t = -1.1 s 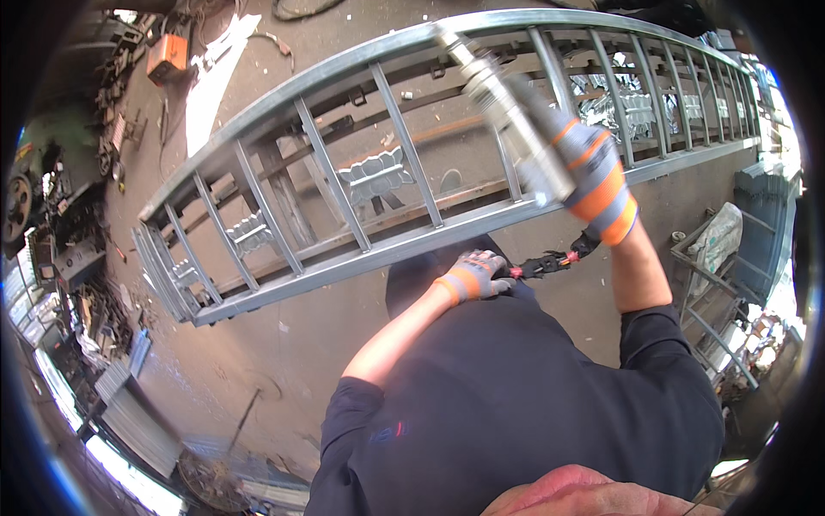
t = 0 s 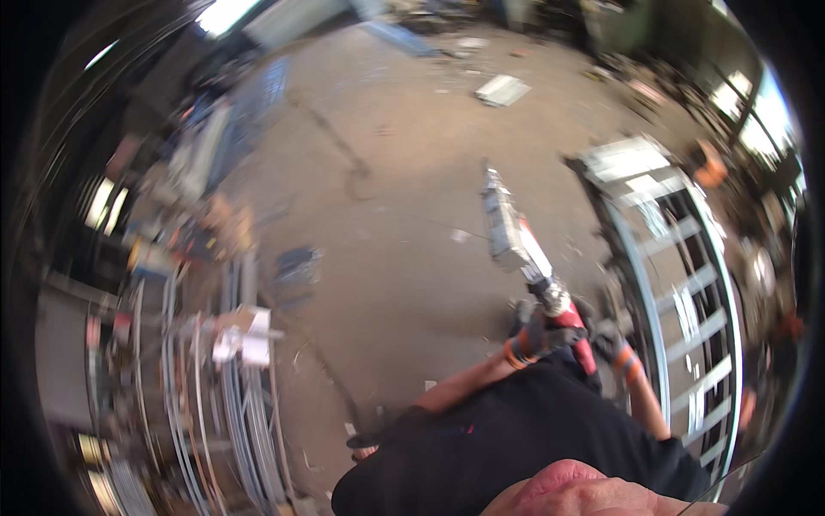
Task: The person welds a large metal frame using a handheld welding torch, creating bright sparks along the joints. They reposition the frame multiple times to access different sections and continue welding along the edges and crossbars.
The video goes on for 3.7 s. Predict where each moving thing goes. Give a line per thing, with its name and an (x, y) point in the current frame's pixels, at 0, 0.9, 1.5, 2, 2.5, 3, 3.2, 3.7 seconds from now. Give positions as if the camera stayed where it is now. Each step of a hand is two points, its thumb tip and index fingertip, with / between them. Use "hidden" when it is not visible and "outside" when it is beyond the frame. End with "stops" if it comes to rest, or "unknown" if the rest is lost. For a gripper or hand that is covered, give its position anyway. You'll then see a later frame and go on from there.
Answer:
red-handled welding torch: (544, 286) (396, 51) (487, 43) (532, 137) (538, 165) (553, 169) (558, 167) (575, 31)
left hand: (577, 332)/(583, 310) (405, 73)/(419, 69) (492, 63)/(502, 71) (523, 149)/(522, 159) (556, 129)/(550, 131) (584, 116)/(582, 120) (591, 120)/(589, 124) (637, 151)/(631, 156)
right hand: (595, 342)/(590, 337) (520, 245)/(522, 252) (468, 201)/(476, 199) (507, 139)/(512, 149) (516, 154)/(517, 163) (528, 164)/(528, 173) (530, 163)/(532, 177) outside

